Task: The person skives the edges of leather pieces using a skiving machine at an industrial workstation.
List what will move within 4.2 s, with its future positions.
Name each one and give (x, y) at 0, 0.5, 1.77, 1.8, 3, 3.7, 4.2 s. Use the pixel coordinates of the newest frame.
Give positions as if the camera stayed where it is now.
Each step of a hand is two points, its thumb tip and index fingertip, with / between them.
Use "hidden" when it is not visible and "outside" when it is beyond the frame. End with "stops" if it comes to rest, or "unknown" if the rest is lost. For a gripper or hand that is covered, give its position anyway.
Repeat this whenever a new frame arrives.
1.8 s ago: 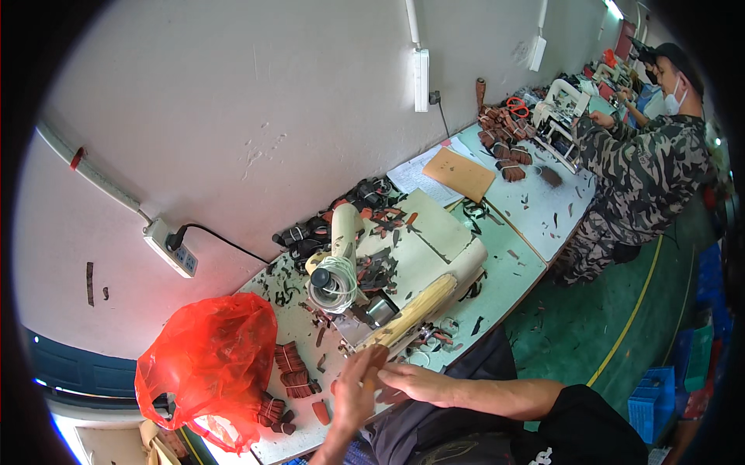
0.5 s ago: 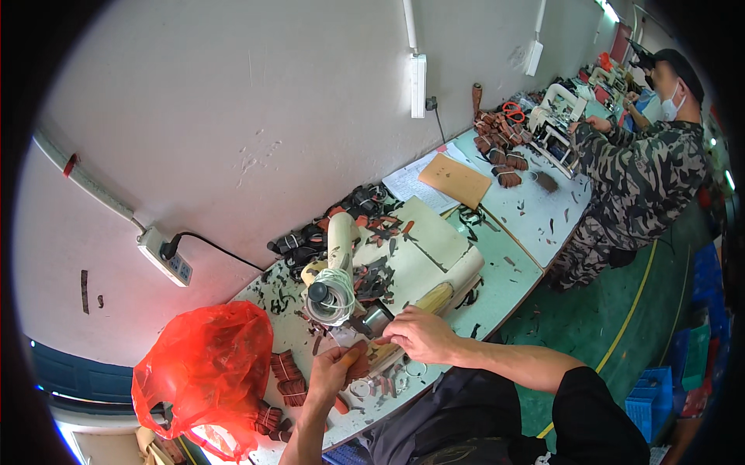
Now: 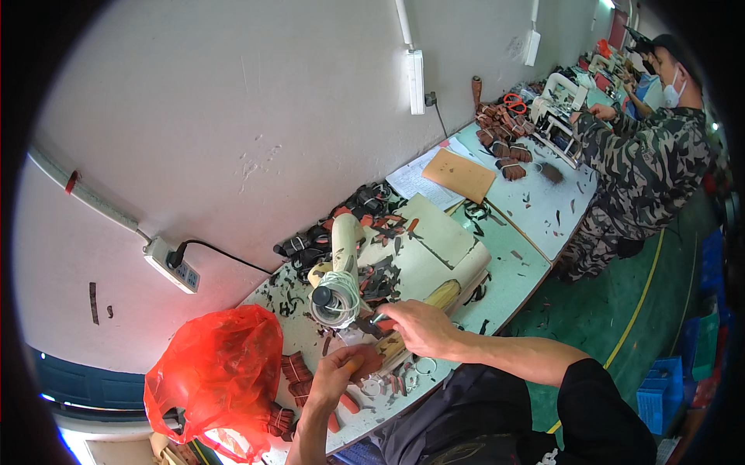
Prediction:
stack of reddish-brown leather pieces: (365, 360) (369, 356) (371, 348) (371, 348) (378, 344) stops
left hand: (361, 350)/(367, 351) (364, 344)/(371, 345) (358, 343)/(356, 345) (359, 344)/(357, 345) (363, 340)/(359, 337) (366, 340)/(364, 338) (362, 347)/(359, 344)

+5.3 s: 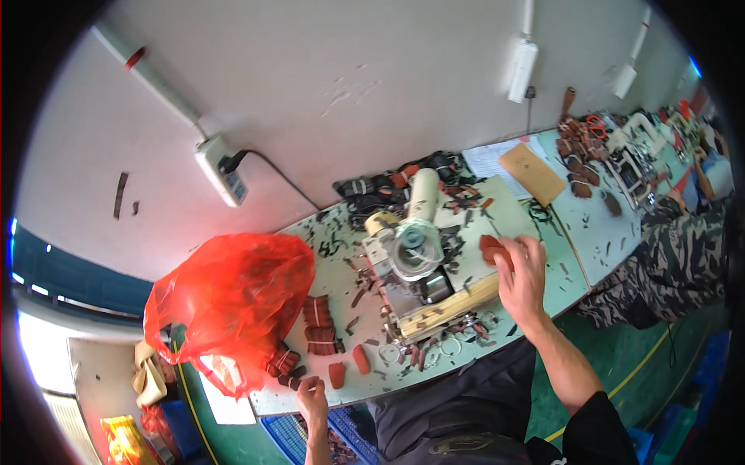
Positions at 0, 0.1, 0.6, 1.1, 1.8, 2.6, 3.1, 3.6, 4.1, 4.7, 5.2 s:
small stack of reddish-brown leather pieces: (336, 374) (336, 374) (336, 376) (344, 377) (400, 367) (404, 323) (416, 314) (411, 314) (405, 314) stops
narrow stack of reddish-brown leather pieces: (361, 358) (361, 358) (362, 358) (364, 358) (405, 361) hidden hidden hidden hidden hidden hidden
left hand: (320, 379)/(317, 377) (325, 381)/(319, 378) (344, 375)/(336, 369) (342, 379)/(340, 375) (389, 375)/(389, 353) (393, 317)/(391, 323) (398, 308)/(395, 316) (401, 307)/(392, 316) (389, 308)/(386, 315) stops
right hand: (497, 261)/(501, 247) (458, 311)/(457, 299) (364, 359)/(360, 344) (363, 361)/(355, 352) (398, 377)/(390, 360) (431, 318)/(435, 312) (437, 298)/(437, 287) (443, 303)/(440, 298) stops

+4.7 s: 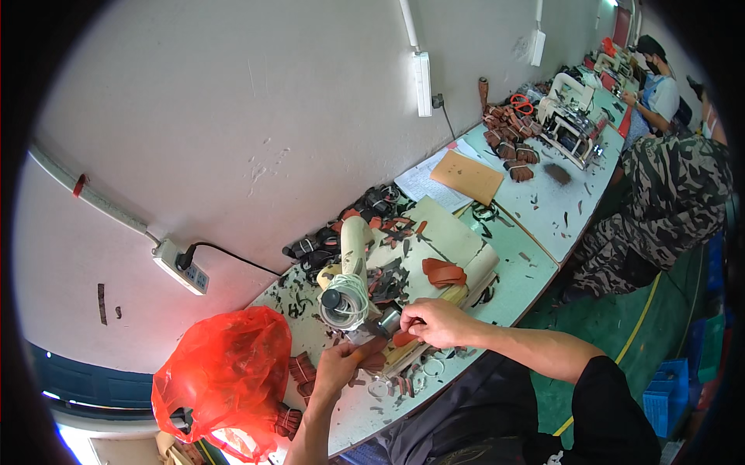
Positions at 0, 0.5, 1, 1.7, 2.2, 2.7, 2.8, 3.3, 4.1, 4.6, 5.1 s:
small stack of reddish-brown leather pieces: (371, 352) (372, 352) (375, 353) (373, 351) (371, 351) (397, 340) (401, 345) (408, 358) (371, 364) (379, 353) (374, 358)
left hand: (368, 347)/(368, 356) (364, 349)/(366, 354) (373, 349)/(376, 351) (369, 349)/(368, 352) (366, 347)/(366, 344) (379, 356)/(379, 351) (400, 369)/(403, 360) (404, 374)/(403, 360) (371, 361)/(378, 353) (377, 341)/(379, 350) (376, 346)/(380, 355)
right hand: (412, 327)/(408, 326) (410, 329)/(404, 324) (406, 322)/(402, 314) (412, 333)/(405, 325) (408, 327)/(401, 319) (409, 332)/(402, 325) (414, 343)/(400, 335) (411, 369)/(404, 348) (404, 376)/(400, 373) (401, 333)/(397, 317) (408, 333)/(404, 329)

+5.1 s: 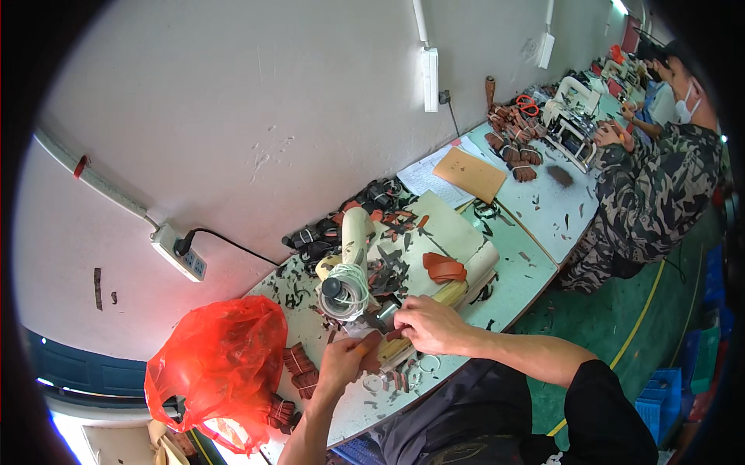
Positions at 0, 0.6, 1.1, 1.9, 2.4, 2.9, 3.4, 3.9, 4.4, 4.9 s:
small stack of reddish-brown leather pieces: (370, 351) (379, 346) (383, 348) (372, 352) (368, 348) (373, 350) (383, 342) (386, 338) (384, 334) (395, 335)
left hand: (372, 339)/(375, 349) (371, 337)/(373, 342) (376, 334)/(373, 335) (371, 343)/(369, 349) (368, 339)/(367, 349) (366, 343)/(368, 339) (374, 337)/(373, 340) (369, 336)/(364, 332) (373, 336)/(367, 331) (366, 340)/(360, 333)

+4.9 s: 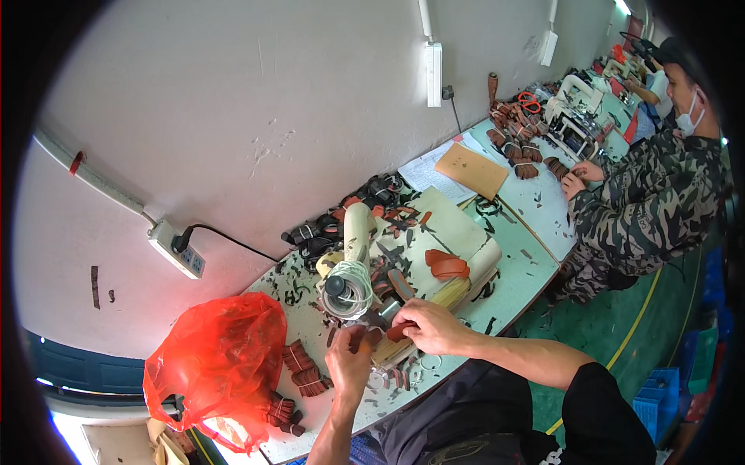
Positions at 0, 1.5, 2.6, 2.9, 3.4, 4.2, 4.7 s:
small stack of reddish-brown leather pieces: (398, 332) (441, 235) stops
small bundle of dark brown leather pieces: (292, 429) (292, 429) (292, 429) (292, 429) (294, 428) (339, 421) (362, 414)
left hand: (368, 338)/(362, 330) (334, 403)/(330, 398) (284, 424)/(279, 428) (266, 410)/(268, 411) (291, 421)/(282, 428) (349, 427)/(351, 419) (371, 420)/(376, 410)
right hand: (407, 329)/(399, 323) (406, 296)/(411, 280) (450, 326)/(447, 322) (453, 335)/(449, 331) (450, 346)/(448, 343) (368, 418)/(364, 413) (381, 415)/(384, 412)

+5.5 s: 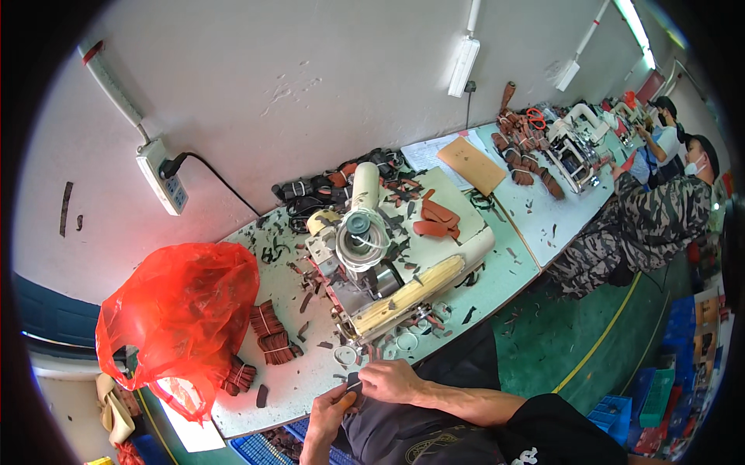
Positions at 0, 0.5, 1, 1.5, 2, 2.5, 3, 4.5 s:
small bundle of dark brown leather pieces: (354, 385) (353, 399) (344, 387) (346, 386) (345, 377) (346, 386) (361, 392) (376, 331)
left hand: (352, 392)/(355, 385) (350, 404)/(351, 392) (339, 393)/(339, 389) (359, 396)/(348, 388) (331, 388)/(320, 378) (352, 386)/(346, 382) (273, 403)/(265, 392) (356, 339)/(358, 330)
right hand: (365, 380)/(369, 378) (385, 348)/(391, 347) (348, 388)/(358, 382) (356, 391)/(363, 385) (368, 368)/(363, 357) (362, 386)/(357, 372) (374, 391)/(364, 383) (373, 330)/(366, 328)

